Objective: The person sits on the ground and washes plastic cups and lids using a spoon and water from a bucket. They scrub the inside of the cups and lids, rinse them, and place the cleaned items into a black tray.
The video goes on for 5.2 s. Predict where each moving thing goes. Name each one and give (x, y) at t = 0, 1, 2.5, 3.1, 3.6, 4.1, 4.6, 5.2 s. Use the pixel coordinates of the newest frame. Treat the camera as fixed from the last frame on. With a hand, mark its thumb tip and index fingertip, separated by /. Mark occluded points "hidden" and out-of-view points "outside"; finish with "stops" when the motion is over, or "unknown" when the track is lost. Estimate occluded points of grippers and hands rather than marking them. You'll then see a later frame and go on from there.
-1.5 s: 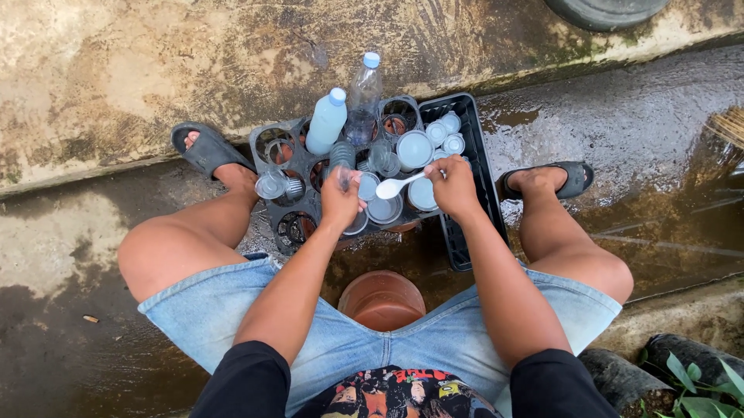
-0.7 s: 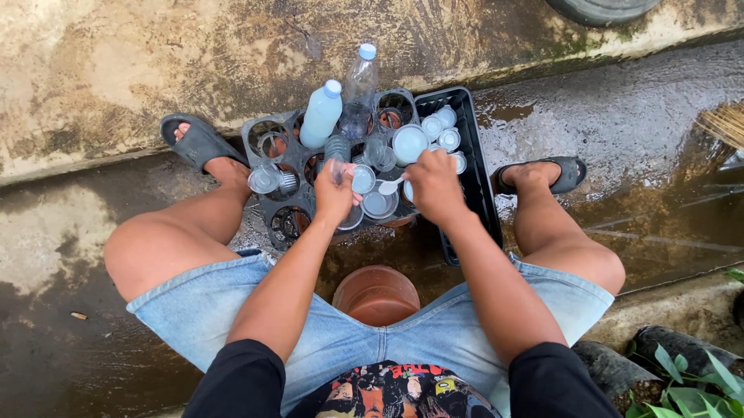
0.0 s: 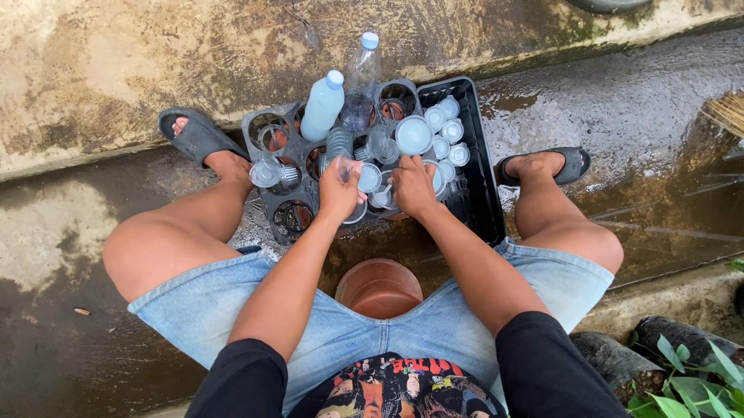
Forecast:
white plastic spoon: (385, 194) (394, 165) (384, 190) (394, 168) (391, 166) (394, 182) (384, 192) (387, 185)
right hand: (388, 179)/(396, 185) (426, 152)/(427, 163) (401, 172)/(406, 177) (431, 154)/(433, 162) (424, 164)/(425, 170) (402, 170)/(407, 176) (387, 177)/(395, 184) (414, 166)/(415, 173)

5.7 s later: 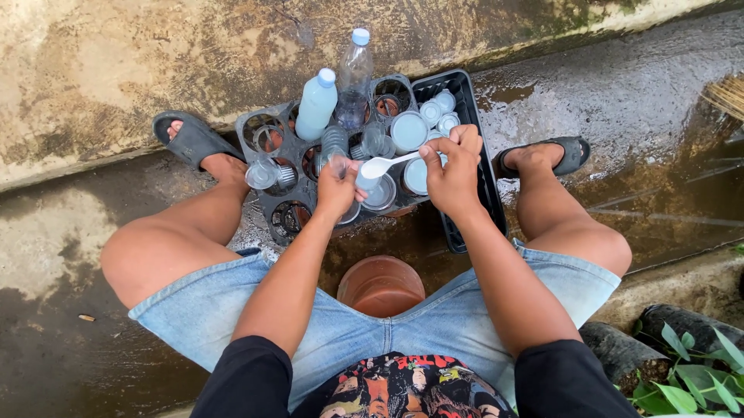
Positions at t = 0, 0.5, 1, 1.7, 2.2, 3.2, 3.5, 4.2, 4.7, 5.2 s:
white plastic spoon: (387, 164) (386, 166) (386, 182) (381, 189) (384, 188) (397, 163) (388, 180) (383, 184) stops
right hand: (428, 148)/(429, 159) (424, 169)/(420, 174) (396, 167)/(403, 177) (383, 174)/(392, 177) (408, 164)/(409, 169) (420, 158)/(422, 162) (402, 168)/(403, 174) (377, 187)/(383, 189) (378, 190)/(386, 192) (402, 169)/(407, 172)

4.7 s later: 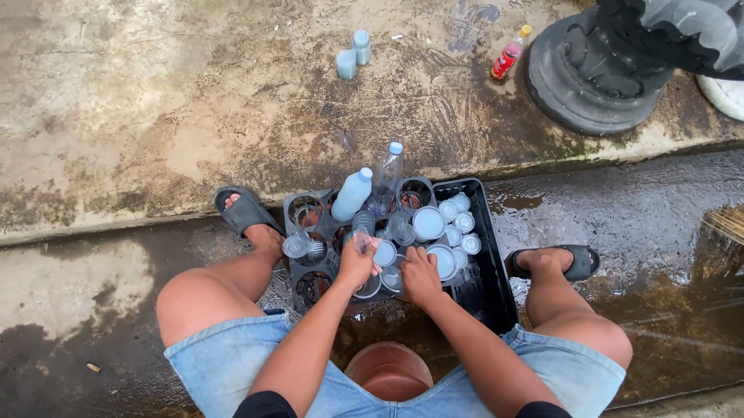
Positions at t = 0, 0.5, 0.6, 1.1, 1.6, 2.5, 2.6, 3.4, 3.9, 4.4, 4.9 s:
white plastic spoon: (400, 269) (403, 269) (406, 267) (411, 251) (408, 253) (402, 268) (401, 271) (406, 270) (412, 249) (405, 249) (403, 261)
right hand: (397, 273)/(405, 276) (421, 256)/(425, 260) (428, 255)/(431, 260) (437, 247)/(440, 253) (422, 252)/(432, 253) (408, 264)/(408, 263) (410, 266)/(410, 265) (431, 257)/(430, 262) (442, 243)/(441, 249) (427, 248)/(430, 251) (410, 257)/(414, 260)

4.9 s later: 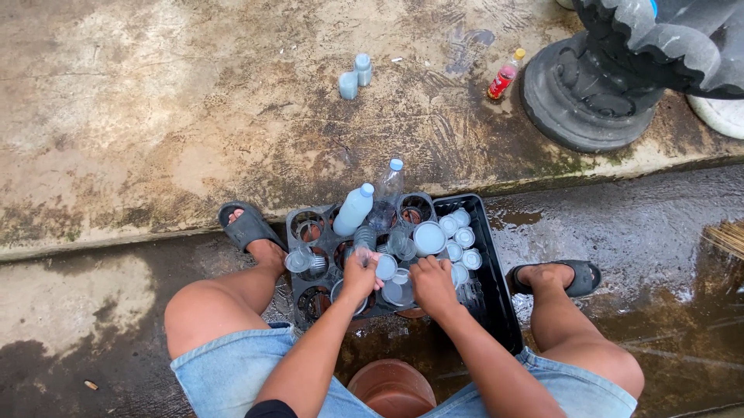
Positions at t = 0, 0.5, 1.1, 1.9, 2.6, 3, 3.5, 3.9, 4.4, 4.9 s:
white plastic spoon: (403, 276) (401, 289) (406, 285) (410, 263) (412, 278) (403, 279) (399, 289) (409, 280) (405, 263) (401, 275)
right hand: (410, 273)/(414, 275) (409, 280)/(413, 281) (429, 273)/(431, 277) (437, 260)/(439, 265) (432, 268)/(435, 273) (408, 270)/(414, 274) (412, 282)/(415, 283) (437, 269)/(437, 272) (421, 262)/(426, 266) (407, 274)/(411, 277)

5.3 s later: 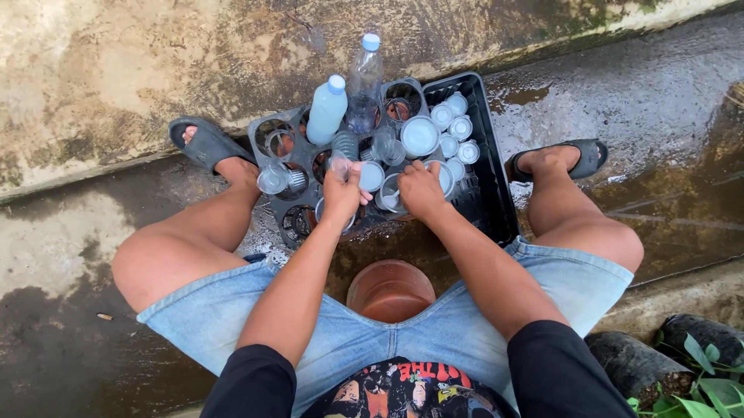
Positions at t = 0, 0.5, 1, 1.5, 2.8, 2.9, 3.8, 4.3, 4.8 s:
white plastic spoon: (393, 197) (401, 193) (398, 170) (403, 166) (394, 196) (395, 196) (394, 173) (410, 191) (389, 194)
right hand: (402, 184)/(404, 186) (430, 178)/(428, 181) (432, 158)/(433, 163) (433, 158)/(441, 163) (412, 183)/(414, 185) (422, 181)/(419, 187) (419, 163)/(423, 170) (429, 181)/(422, 167) (399, 190)/(402, 193)

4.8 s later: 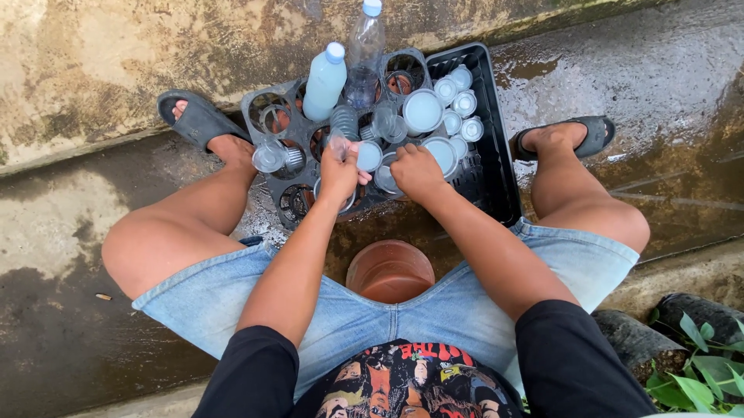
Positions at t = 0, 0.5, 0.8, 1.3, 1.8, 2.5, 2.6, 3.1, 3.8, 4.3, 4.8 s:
white plastic spoon: (388, 173) (389, 178) (388, 176) (386, 177) (397, 170) (387, 153) (388, 149) (391, 163) (393, 176) (400, 166) (391, 146)
right hand: (398, 168)/(402, 172) (395, 169)/(400, 171) (394, 166)/(399, 167) (395, 166)/(397, 170) (417, 158)/(412, 161) (410, 150)/(402, 155) (414, 147)/(405, 150) (390, 169)/(393, 171) (408, 166)/(404, 168) (423, 155)/(415, 157) (426, 141)/(410, 144)

